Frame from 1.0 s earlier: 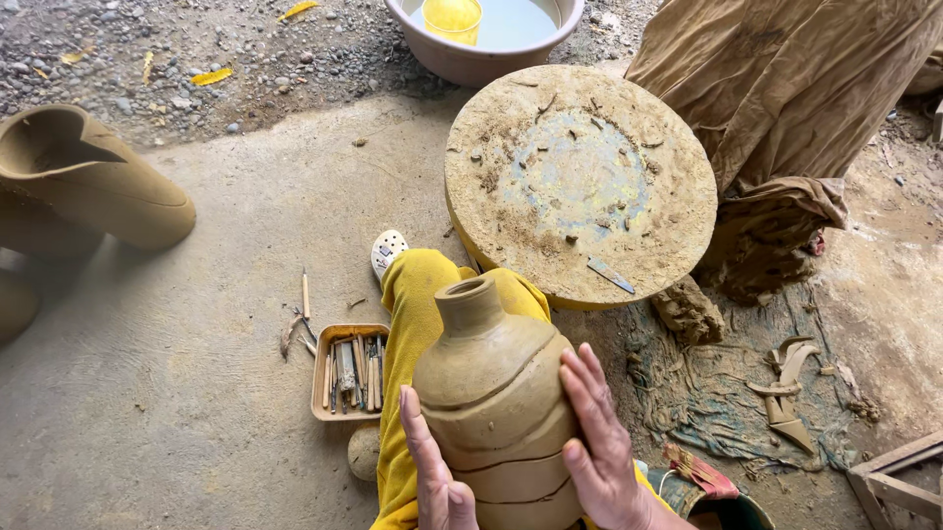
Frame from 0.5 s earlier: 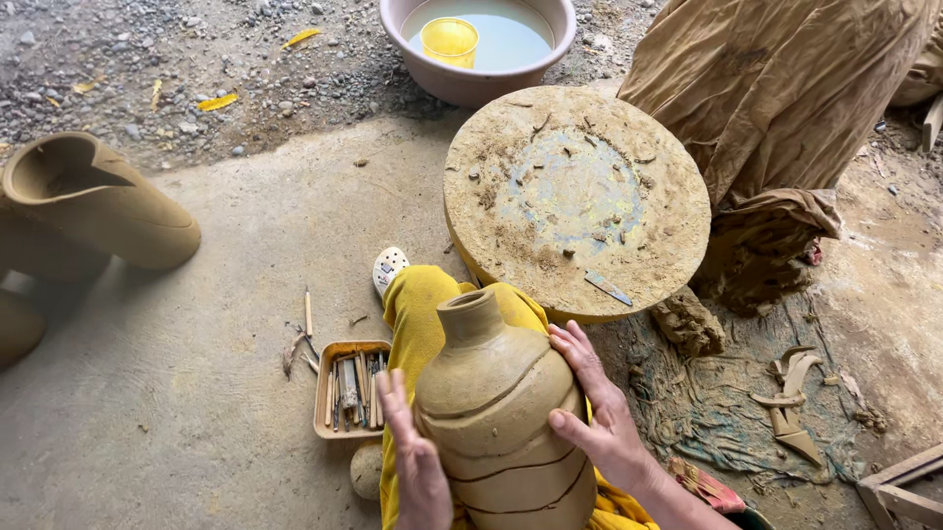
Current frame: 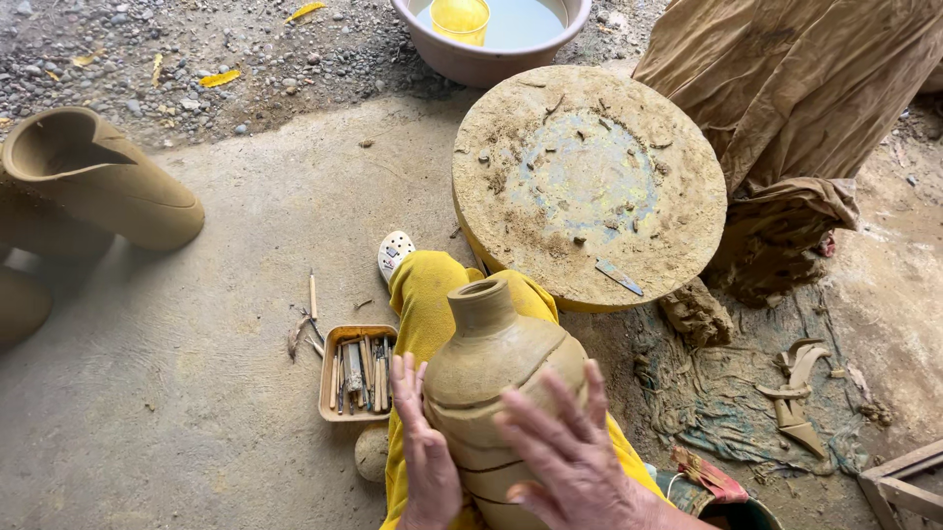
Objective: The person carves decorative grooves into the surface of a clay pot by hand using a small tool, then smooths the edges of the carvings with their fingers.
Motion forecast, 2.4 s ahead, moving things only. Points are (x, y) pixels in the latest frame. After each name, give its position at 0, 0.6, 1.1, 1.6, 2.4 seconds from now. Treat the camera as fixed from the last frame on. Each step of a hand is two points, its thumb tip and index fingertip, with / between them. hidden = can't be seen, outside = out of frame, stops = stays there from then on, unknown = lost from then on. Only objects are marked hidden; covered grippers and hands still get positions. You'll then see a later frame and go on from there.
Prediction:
left hand: (421, 426)/(389, 355) (438, 457)/(383, 388) (461, 446)/(404, 379) (426, 422)/(386, 366) (448, 422)/(405, 368)
right hand: (523, 467)/(523, 392) (586, 332)/(542, 307) (539, 459)/(523, 393) (540, 447)/(541, 368) (592, 419)/(597, 352)

